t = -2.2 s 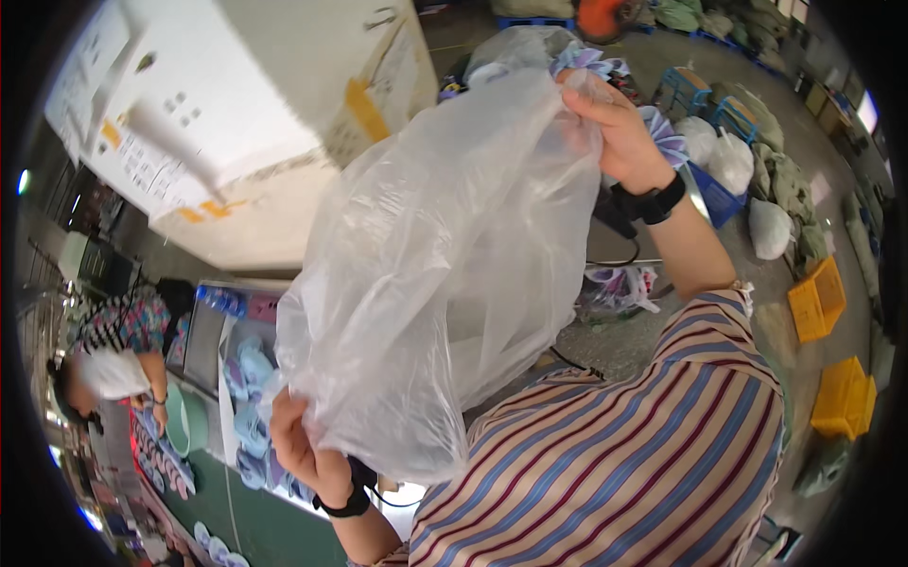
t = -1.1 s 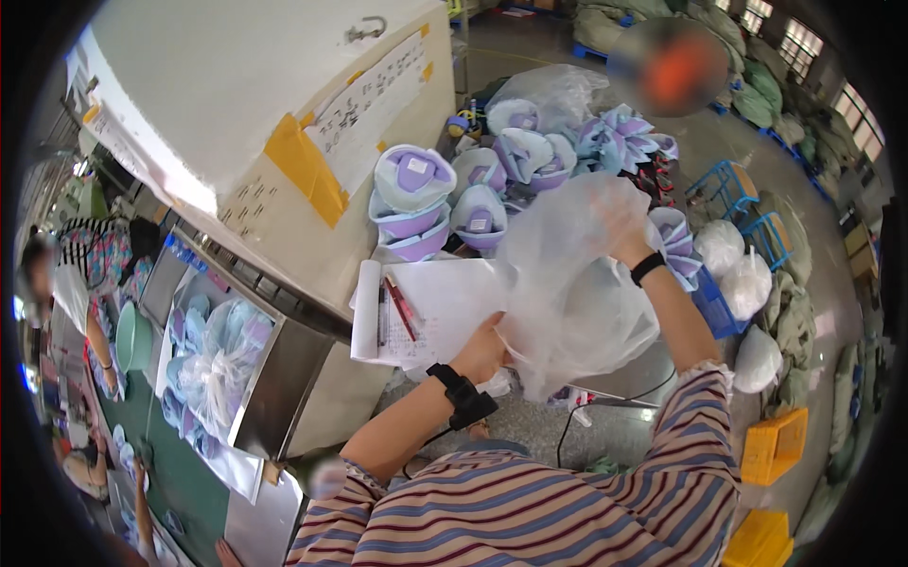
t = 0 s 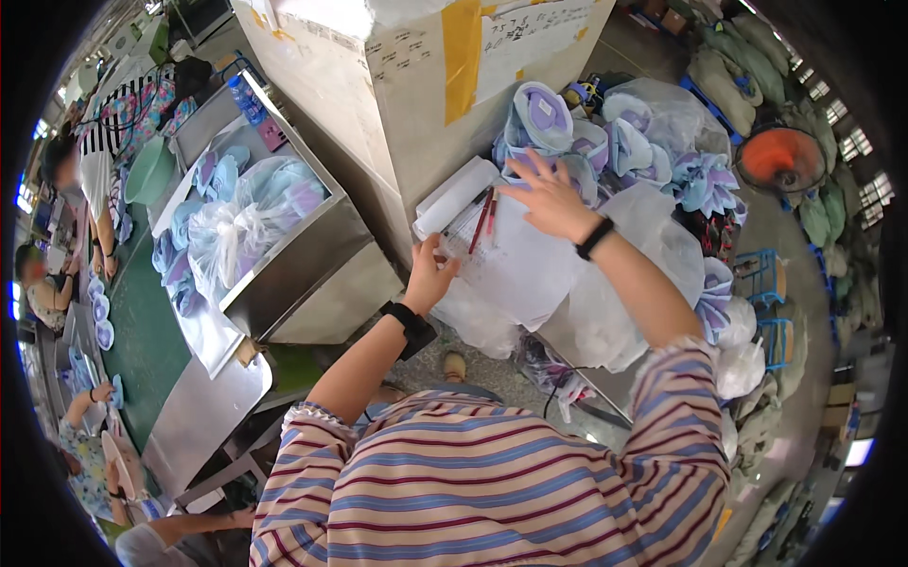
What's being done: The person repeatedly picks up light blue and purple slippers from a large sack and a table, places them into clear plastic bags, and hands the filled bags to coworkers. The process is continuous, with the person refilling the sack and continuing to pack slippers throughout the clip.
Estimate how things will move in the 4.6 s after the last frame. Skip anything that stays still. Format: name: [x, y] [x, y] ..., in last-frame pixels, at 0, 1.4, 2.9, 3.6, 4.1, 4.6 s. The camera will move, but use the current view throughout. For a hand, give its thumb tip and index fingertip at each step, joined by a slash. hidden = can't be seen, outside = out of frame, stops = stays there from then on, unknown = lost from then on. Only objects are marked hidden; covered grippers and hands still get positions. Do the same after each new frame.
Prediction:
clear plastic bag of slippers: [248, 227] [276, 216] [182, 307] [172, 317] [161, 333] [173, 325]
left hand: [456, 262]/[438, 236] [245, 247]/[239, 231] [124, 325]/[121, 319] [157, 340]/[142, 330] [170, 357]/[148, 340] [166, 345]/[160, 339]
right hand: [530, 207]/[513, 195] [556, 389]/[556, 334] [134, 330]/[133, 318] [100, 261]/[98, 256] [148, 308]/[142, 310] [139, 253]/[135, 255]

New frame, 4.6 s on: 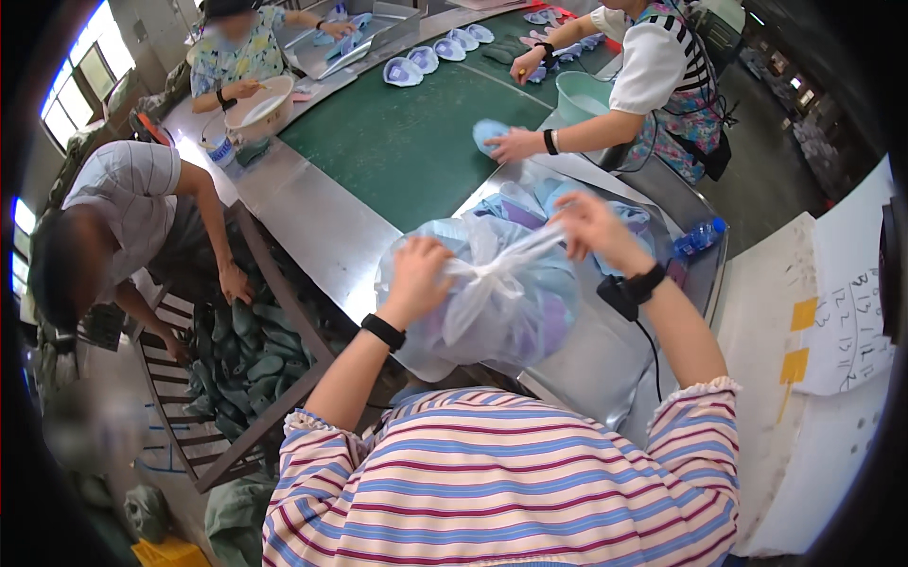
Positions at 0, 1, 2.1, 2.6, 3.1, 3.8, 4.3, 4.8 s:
clear plastic bag of slippers: [482, 291] [495, 237] [473, 246] [489, 272] [491, 265] [473, 271] [478, 254] [479, 277]
left hand: [450, 271]/[455, 261] [471, 158]/[464, 157] [437, 279]/[435, 269] [364, 321]/[353, 316] [460, 299]/[456, 274] [382, 235]/[388, 222] [415, 257]/[419, 223] [428, 367]/[447, 363]
right hand: [565, 228]/[557, 211] [592, 126]/[578, 147] [459, 279]/[453, 276] [614, 328]/[618, 291] [571, 277]/[557, 233] [518, 227]/[520, 226] [574, 257]/[563, 223] [593, 325]/[579, 321]

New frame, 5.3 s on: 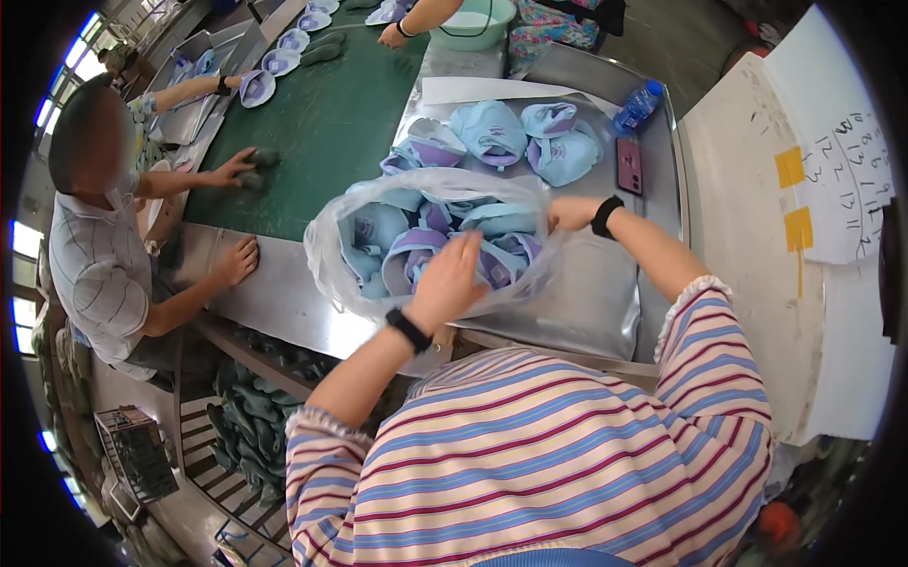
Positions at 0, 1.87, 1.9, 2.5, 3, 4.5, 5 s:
clear plastic bag of slippers: [430, 248] [419, 247] [419, 247] [419, 247] [433, 250] [393, 254] [393, 254]
light blue and purple slipper: [423, 262] [403, 225] [406, 221] [413, 241] [371, 191] [275, 186] [219, 180]
light blue and purple slipper: hidden hidden hidden hidden hidden [420, 189] [403, 215]
left hand: [485, 280]/[482, 234] [435, 267]/[393, 230] [434, 265]/[394, 226] [422, 257]/[413, 211] [357, 211]/[345, 189] [262, 239]/[253, 214] [283, 240]/[261, 194]
right hand: [561, 227]/[550, 232] [431, 205]/[427, 175] [429, 208]/[427, 178] [443, 241]/[427, 222] [513, 302]/[500, 291] [407, 155]/[398, 176] [429, 255]/[424, 226]

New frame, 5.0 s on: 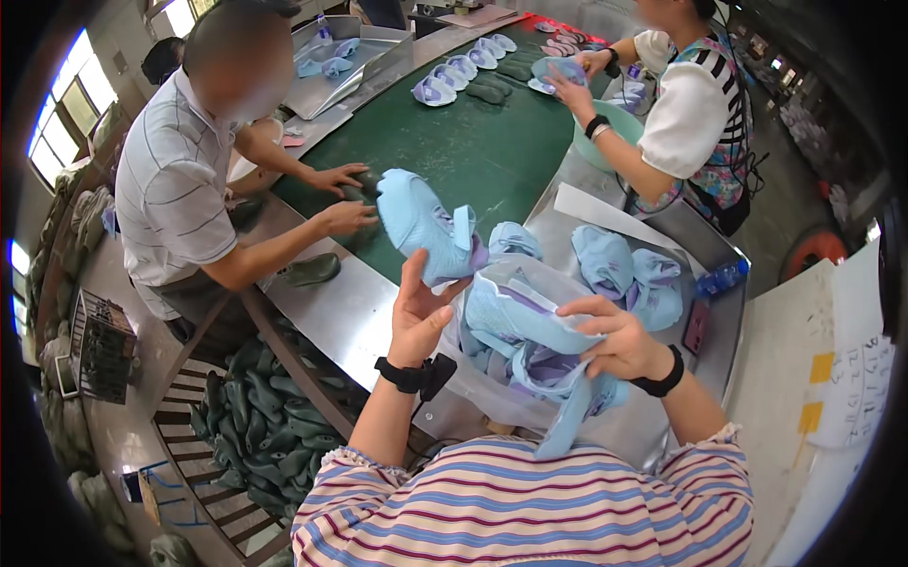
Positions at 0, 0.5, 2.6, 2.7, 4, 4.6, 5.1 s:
light blue and purple slipper: [426, 227] [519, 255] [357, 149] stops
light blue and purple slipper: [532, 319] [547, 313] [660, 292] [660, 292] hidden hidden hidden
light blue and purple slipper: hidden hidden hidden hidden [650, 297] [540, 361] [594, 372]
left hand: [451, 313]/[432, 248] [486, 280]/[478, 256] [497, 363]/[513, 339] [491, 359]/[502, 332] [465, 321]/[452, 292] [475, 338]/[477, 339] [498, 283]/[504, 280]
right hand: [588, 388]/[585, 359] [587, 258]/[568, 278] [553, 329]/[554, 324] [565, 312]/[568, 308] [668, 285]/[680, 265] [563, 356]/[545, 318] [619, 377]/[604, 349]

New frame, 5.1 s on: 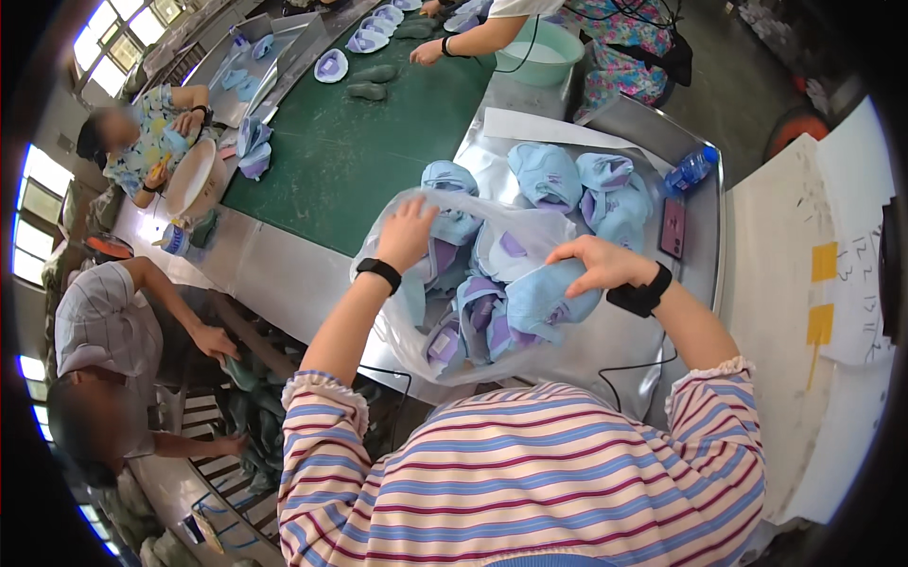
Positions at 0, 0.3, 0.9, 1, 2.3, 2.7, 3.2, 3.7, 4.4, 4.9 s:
clear plastic bag of slippers: [475, 291] [469, 284] [469, 284] [469, 284] [469, 284] [469, 284] [469, 284] [467, 288] [454, 283] [462, 287]
light blue and purple slipper: [546, 298] [564, 336] [560, 291] [495, 289] [496, 213] [611, 225] [611, 225] [611, 225] hidden hidden
light blue and purple slipper: hidden hidden hidden hidden [389, 214] [349, 203] [234, 148] [266, 166] stops
light blue and purple slipper: hidden hidden hidden hidden [452, 346] [452, 346] [452, 346] [455, 330] [547, 266] [619, 209]
light blue and purple slipper: hidden hidden hidden hidden hidden hidden hidden hidden [482, 327] [446, 305]
left hand: [425, 225]/[432, 221] [453, 199]/[453, 194] [531, 317]/[535, 278] [464, 296]/[455, 276] [378, 249]/[372, 236] [340, 220]/[340, 203] [263, 189]/[260, 162] [414, 342]/[428, 319] [444, 350]/[443, 336] [420, 264]/[420, 264]
right hand: [566, 299]/[545, 270] [600, 328]/[573, 302] [581, 302]/[564, 264] [519, 289]/[503, 237] [538, 259]/[526, 248] [535, 305]/[515, 281] [512, 335]/[496, 323] [478, 331]/[472, 331] [580, 247]/[559, 224] [562, 249]/[567, 197]

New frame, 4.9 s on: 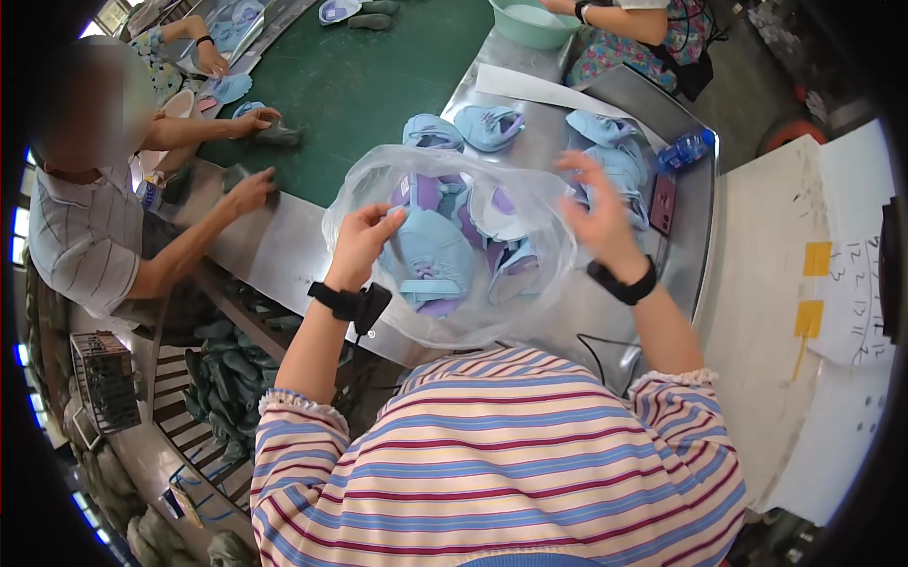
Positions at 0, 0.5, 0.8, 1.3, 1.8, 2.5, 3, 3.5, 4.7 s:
light blue and purple slipper: [430, 258] [616, 193] [600, 188] [600, 188] [600, 188] hidden hidden hidden hidden
light blue and purple slipper: [387, 238] [389, 238] [392, 236] [344, 231] [311, 223] [605, 212] [508, 208] [440, 135] [225, 92]
light blue and purple slipper: [418, 193] [418, 193] [418, 193] [416, 203] [451, 187] [621, 206] [621, 189] stops
light blue and purple slipper: hidden hidden hidden hidden hidden hidden hidden [571, 175] [536, 152]
left hand: [403, 214]/[402, 215] [393, 265]/[374, 235] [373, 233]/[377, 193] [314, 228]/[316, 215] [297, 220]/[281, 213] [582, 214]/[591, 190] [485, 186]/[492, 184] [423, 170]/[425, 151] [246, 110]/[247, 109]
right hand: [557, 209]/[568, 155] [650, 185]/[678, 150] [501, 281]/[479, 241] [416, 226]/[400, 210] [465, 161]/[456, 149] [673, 233]/[669, 215] [549, 215]/[566, 144] [606, 189]/[604, 172] [503, 295]/[494, 279]

